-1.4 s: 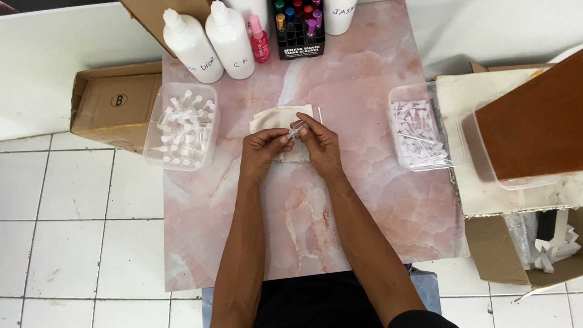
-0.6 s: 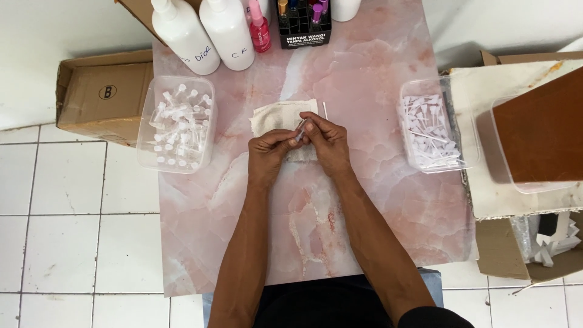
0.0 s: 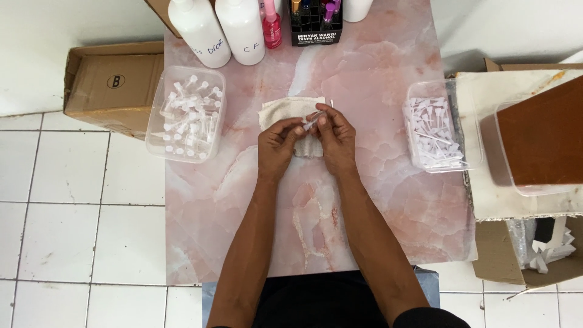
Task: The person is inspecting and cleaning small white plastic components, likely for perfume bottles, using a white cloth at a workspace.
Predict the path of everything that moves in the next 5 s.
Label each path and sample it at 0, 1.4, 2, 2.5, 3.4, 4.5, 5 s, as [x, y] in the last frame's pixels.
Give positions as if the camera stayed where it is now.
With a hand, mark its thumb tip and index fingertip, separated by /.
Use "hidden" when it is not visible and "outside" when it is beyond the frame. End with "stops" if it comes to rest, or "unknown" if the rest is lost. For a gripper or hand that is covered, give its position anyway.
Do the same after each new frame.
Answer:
small clear vial with white plastic tip: [309, 124] [294, 125] [290, 127] [287, 125] [270, 96] hidden hidden
left hand: [301, 126]/[301, 118] [291, 129]/[292, 117] [286, 132]/[288, 125] [287, 131]/[283, 126] [225, 129]/[225, 123] [173, 126]/[174, 116] [201, 129]/[202, 121]
right hand: [321, 115]/[318, 103] [300, 129]/[296, 111] [294, 129]/[289, 122] [295, 126]/[290, 123] [263, 107]/[273, 82] [189, 127]/[184, 108] [214, 126]/[208, 111]

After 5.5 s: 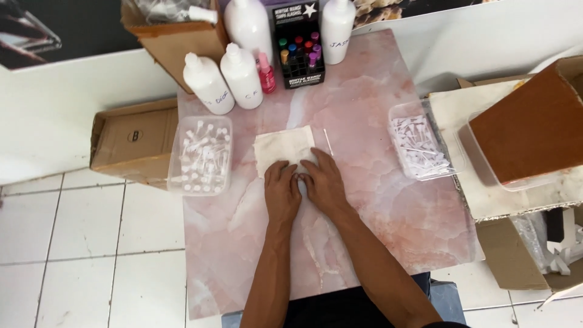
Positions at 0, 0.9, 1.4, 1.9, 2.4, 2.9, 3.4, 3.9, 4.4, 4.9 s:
left hand: [293, 175]/[294, 168] [296, 172]/[298, 165] [356, 149]/[362, 142] outside [557, 101]/[533, 104] [560, 93]/[543, 105] [567, 90]/[554, 104] outside outside [582, 77]/[581, 58]
right hand: [303, 175]/[302, 163] [304, 168]/[303, 160] [382, 144]/[383, 134] [566, 128]/[560, 126] [550, 130]/[552, 127] [555, 149]/[559, 150] [544, 134]/[551, 138] [529, 123]/[541, 130] outside outside

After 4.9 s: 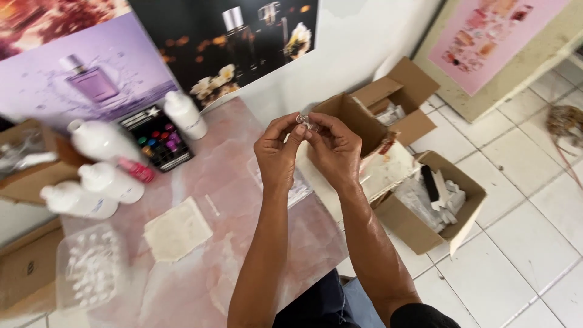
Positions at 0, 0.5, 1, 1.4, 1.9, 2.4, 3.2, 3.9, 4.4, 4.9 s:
small clear vial: [302, 121] [207, 189] [172, 233] [174, 237] [175, 237] [176, 237] [176, 237] [177, 237] [174, 236] [161, 250]
left hand: [301, 125]/[296, 114] [212, 192]/[201, 183] [177, 232]/[168, 226] [178, 238]/[169, 232] [179, 240]/[171, 233] [181, 242]/[173, 232] [181, 241]/[173, 233] [181, 241]/[173, 233] [179, 240]/[169, 232] [162, 246]/[152, 241]
right hand: [302, 130]/[308, 116] [213, 191]/[208, 184] [181, 232]/[173, 227] [182, 235]/[174, 232] [183, 237]/[174, 233] [186, 244]/[175, 233] [185, 242]/[176, 232] [185, 242]/[176, 233] [183, 240]/[175, 232] [180, 252]/[175, 246]

